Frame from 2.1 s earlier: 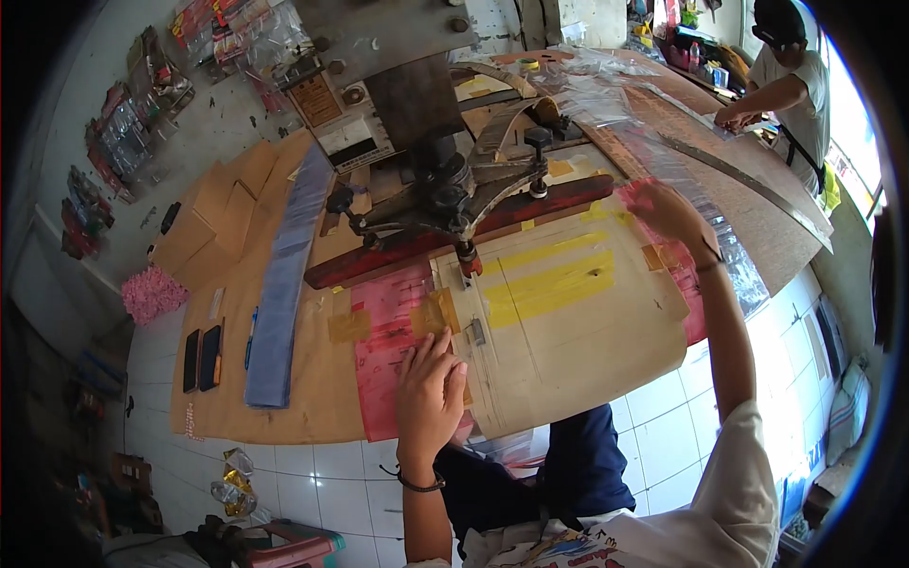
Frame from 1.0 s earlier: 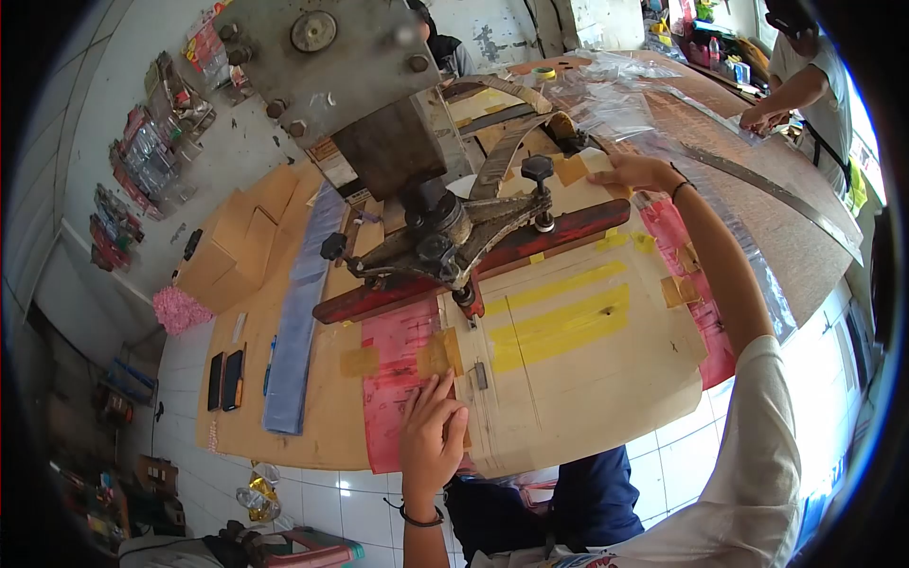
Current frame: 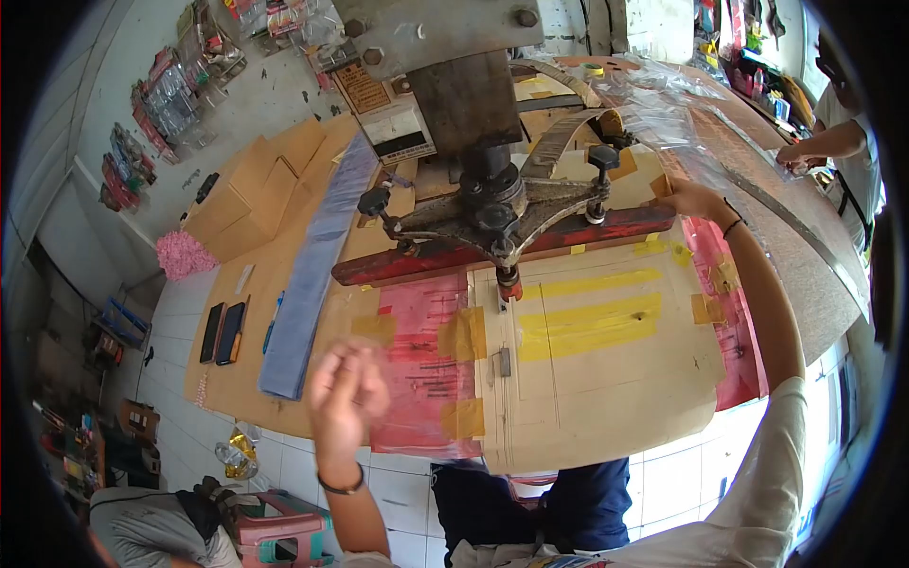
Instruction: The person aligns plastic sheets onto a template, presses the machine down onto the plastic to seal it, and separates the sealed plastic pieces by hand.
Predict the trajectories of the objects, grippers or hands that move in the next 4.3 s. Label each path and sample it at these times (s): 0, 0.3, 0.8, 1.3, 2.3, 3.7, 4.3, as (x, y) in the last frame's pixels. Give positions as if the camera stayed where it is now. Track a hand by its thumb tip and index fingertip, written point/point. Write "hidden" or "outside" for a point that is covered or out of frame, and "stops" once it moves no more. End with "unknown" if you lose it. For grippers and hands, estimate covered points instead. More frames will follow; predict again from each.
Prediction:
small clear plastic sheet: hidden hidden hidden hidden (336, 239) (446, 410) (453, 411)
cream cardboard template with yellow tape: (591, 291) (599, 292) (601, 295) (559, 281) (594, 289) stops
left hand: (351, 357)/(366, 353) (318, 226)/(312, 259) (435, 210)/(439, 198) (465, 208)/(466, 199) (363, 202)/(365, 217) (460, 432)/(450, 438) (466, 432)/(451, 443)
right hand: (648, 204)/(643, 194) (664, 217)/(653, 203) (672, 218)/(665, 199) (687, 220)/(682, 202) (668, 213)/(666, 202) (652, 214)/(647, 194) (639, 212)/(642, 200)

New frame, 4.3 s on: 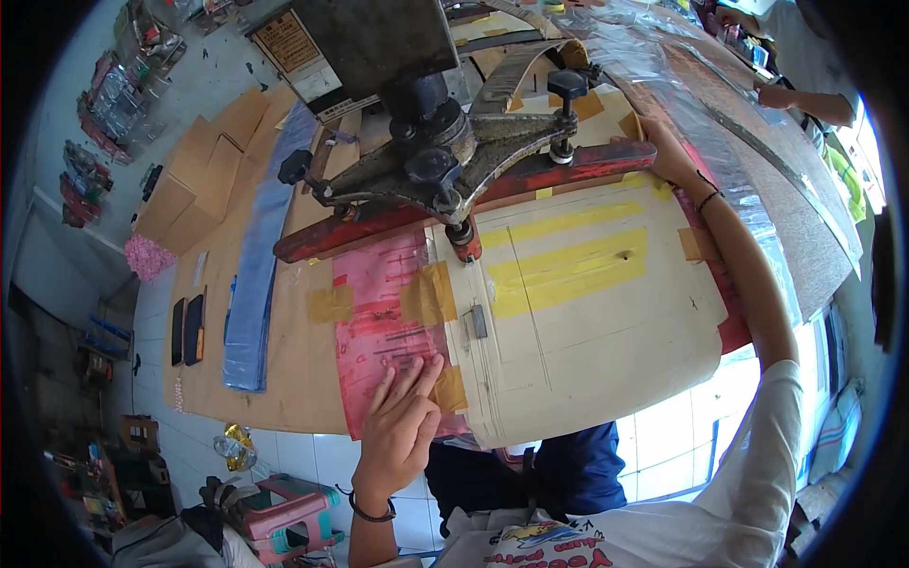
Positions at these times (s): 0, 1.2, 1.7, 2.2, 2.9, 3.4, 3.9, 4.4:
cream cardboard template with yellow tape: (568, 236) (561, 252) (562, 253) (554, 256) (560, 257) (558, 252) stops
left hand: (439, 409)/(426, 421) (434, 399)/(428, 415) (432, 395)/(425, 414) (430, 394)/(424, 412) (427, 393)/(422, 409) (429, 395)/(424, 409) (430, 393)/(425, 407) (432, 403)/(426, 415)

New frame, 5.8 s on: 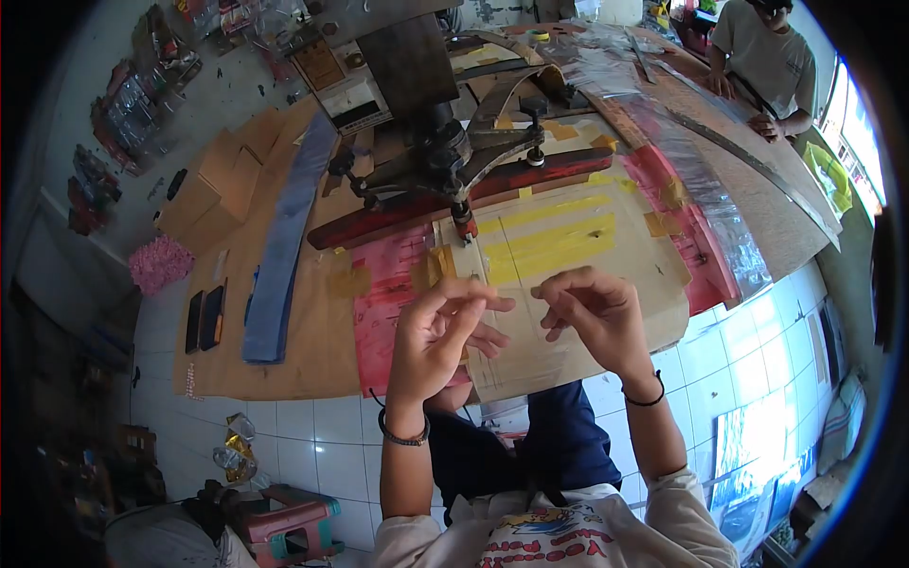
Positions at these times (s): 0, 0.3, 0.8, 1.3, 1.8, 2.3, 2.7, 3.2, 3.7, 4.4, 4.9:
small clear plastic sheet: (517, 321) (521, 325) (512, 313) (511, 312) (512, 251) (504, 245) (502, 238) (500, 232) stops
left hand: (473, 304)/(484, 290) (471, 311)/(469, 306) (482, 313)/(472, 280) (484, 309)/(488, 299) (508, 301)/(497, 262) (515, 298)/(505, 252) (522, 300)/(505, 251) (526, 315)/(511, 248) (524, 315)/(510, 251) (526, 323)/(509, 270) (525, 319)/(510, 266)
right hand: (555, 298)/(541, 287) (564, 297)/(551, 302) (530, 305)/(531, 270) (532, 298)/(530, 273) (541, 222)/(537, 212) (530, 261)/(519, 235) (529, 255)/(515, 228) (521, 244)/(508, 215) (528, 241)/(516, 218) (515, 259)/(511, 221) (515, 260)/(511, 222)

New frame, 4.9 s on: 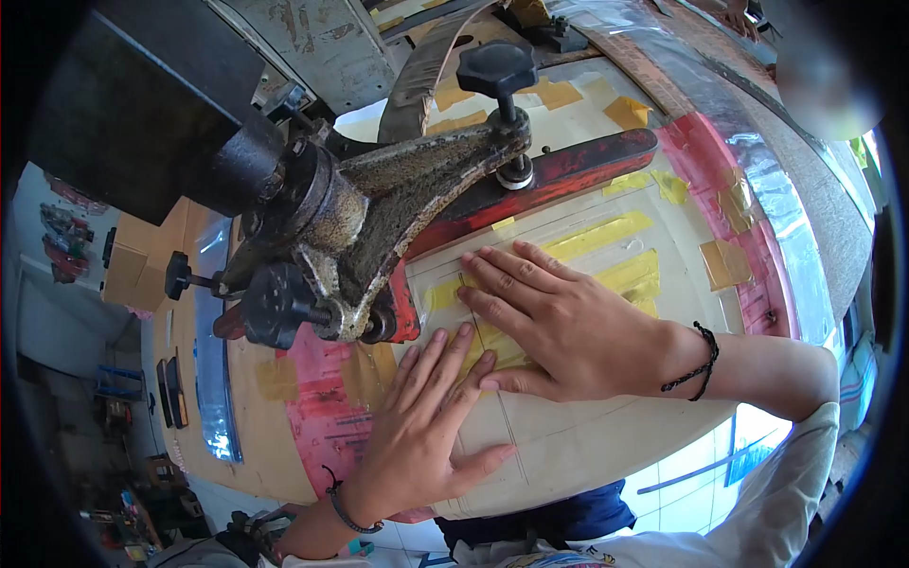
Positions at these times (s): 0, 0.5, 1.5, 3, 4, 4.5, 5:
small clear plastic sheet: (460, 301) (459, 302) (461, 321) (466, 322) (468, 313) (466, 311) (460, 310)
left hand: (509, 448)/(484, 361) (507, 448)/(481, 362) (481, 466)/(459, 389) (476, 456)/(449, 381) (482, 448)/(443, 372) (475, 442)/(441, 366) (475, 440)/(438, 366)
right hand: (488, 379)/(479, 290) (486, 383)/(477, 288) (482, 361)/(481, 276) (492, 377)/(483, 327) (474, 346)/(475, 270) (478, 353)/(473, 265) (487, 367)/(477, 283)

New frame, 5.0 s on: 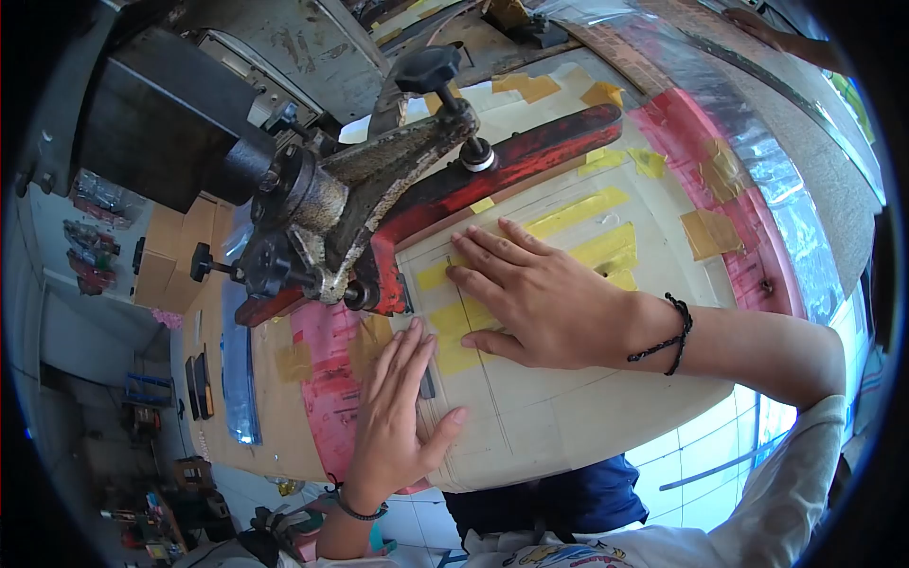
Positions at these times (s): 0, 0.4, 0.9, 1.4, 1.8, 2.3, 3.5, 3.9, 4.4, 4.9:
left hand: (463, 410)/(428, 339) (463, 410)/(429, 339) (461, 409)/(442, 345) (459, 411)/(441, 351) (464, 417)/(441, 359) (462, 418)/(436, 353) (467, 419)/(441, 364) (465, 419)/(443, 369) (459, 429)/(447, 392) (463, 429)/(449, 382)
right hand: (469, 338)/(460, 263) (471, 334)/(461, 263) (470, 332)/(462, 264) (471, 330)/(462, 260) (473, 336)/(462, 262) (474, 333)/(462, 268) (480, 335)/(463, 281) (477, 336)/(466, 287) (475, 347)/(478, 317) (471, 346)/(499, 332)

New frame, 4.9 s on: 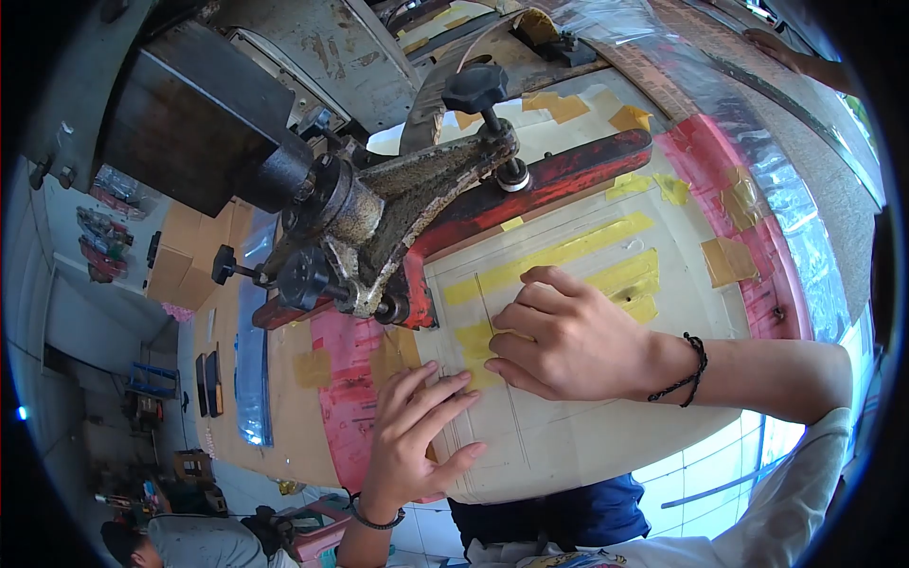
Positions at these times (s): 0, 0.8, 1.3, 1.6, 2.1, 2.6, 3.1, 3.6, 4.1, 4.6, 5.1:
left hand: (483, 443)/(471, 397) (490, 444)/(473, 386) (513, 429)/(470, 343) (531, 402)/(480, 316) (528, 401)/(479, 315) (522, 390)/(475, 305) (532, 408)/(486, 329) stops
right hand: (497, 363)/(525, 350) (502, 334)/(490, 293) (494, 351)/(491, 287) (502, 326)/(490, 272) (491, 337)/(492, 273) (487, 344)/(490, 274) (487, 344)/(490, 272) (494, 340)/(491, 281) (498, 327)/(490, 273) (498, 330)/(491, 277) (499, 333)/(491, 283)

